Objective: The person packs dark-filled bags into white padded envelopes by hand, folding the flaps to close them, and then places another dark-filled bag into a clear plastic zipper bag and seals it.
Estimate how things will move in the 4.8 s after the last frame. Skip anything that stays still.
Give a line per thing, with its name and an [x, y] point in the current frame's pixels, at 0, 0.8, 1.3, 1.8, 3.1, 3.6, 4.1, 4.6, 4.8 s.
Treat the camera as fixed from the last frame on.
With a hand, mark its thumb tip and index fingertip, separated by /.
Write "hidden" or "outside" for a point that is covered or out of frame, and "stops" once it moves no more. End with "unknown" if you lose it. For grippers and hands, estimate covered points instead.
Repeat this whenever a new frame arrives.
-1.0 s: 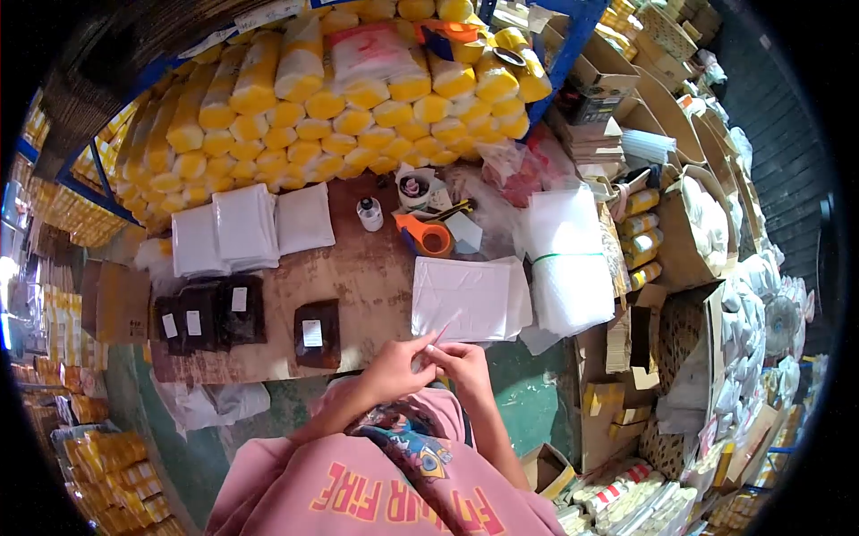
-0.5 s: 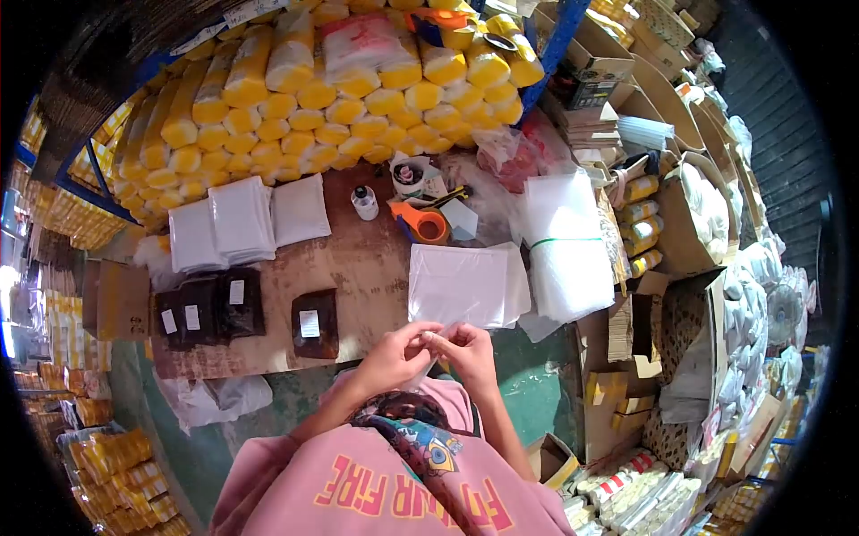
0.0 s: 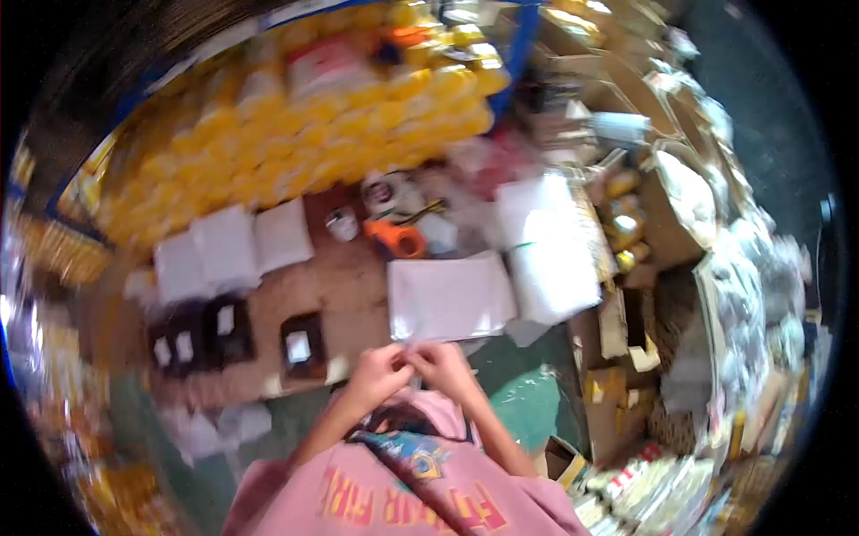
clear plastic zipper bag: [416, 330] [447, 334] [440, 328] [409, 325] [352, 336] [343, 343] [327, 344] [309, 347] [293, 364]
left hand: [412, 365]/[409, 357] [404, 352]/[405, 355] [392, 340]/[393, 343] [396, 359]/[396, 355] [350, 358]/[346, 350] [313, 353]/[307, 348] [303, 357]/[302, 350] [296, 367]/[278, 351] [301, 387]/[274, 368]
right hand: [407, 358]/[411, 360] [404, 340]/[396, 355] [401, 338]/[394, 357] [394, 347]/[392, 354] [386, 346]/[398, 352] [387, 353]/[401, 355] [365, 348]/[364, 339] [330, 364]/[339, 367] [318, 364]/[327, 364]

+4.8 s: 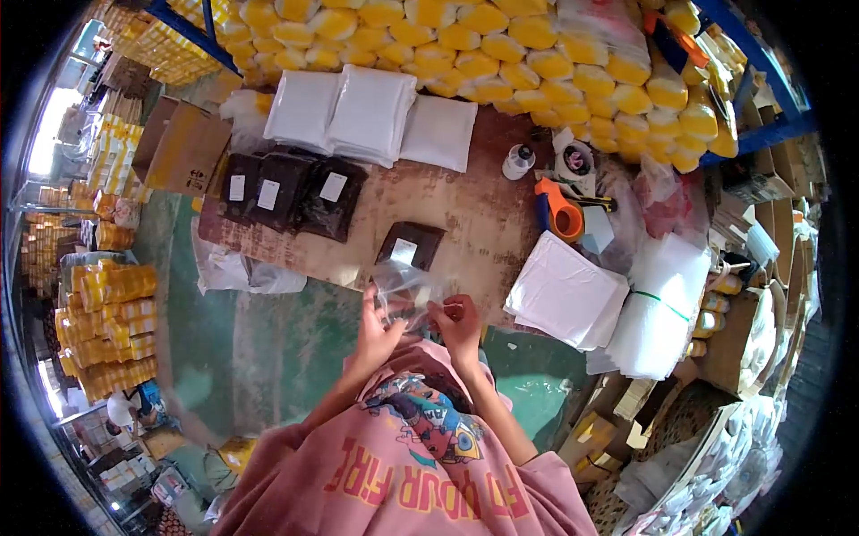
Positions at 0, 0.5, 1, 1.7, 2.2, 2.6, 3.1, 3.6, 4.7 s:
clear plastic zipper bag: [405, 289] [367, 289] [346, 300] [340, 291] [365, 267] [362, 276] [359, 292] [374, 248] [429, 184]
left hand: [402, 319]/[380, 282] [334, 294]/[336, 277] [318, 283]/[329, 286] [332, 237]/[329, 244] [344, 290]/[345, 270] [335, 298]/[338, 285] [319, 302]/[321, 297] [332, 256]/[339, 245] [387, 211]/[386, 206]
right hand: [435, 305]/[442, 307] [394, 323]/[397, 318] [379, 313]/[381, 306] [391, 314]/[390, 298] [392, 316]/[393, 310] [385, 317]/[385, 312] [366, 334]/[369, 333] [398, 295]/[398, 291] [451, 228]/[451, 222]

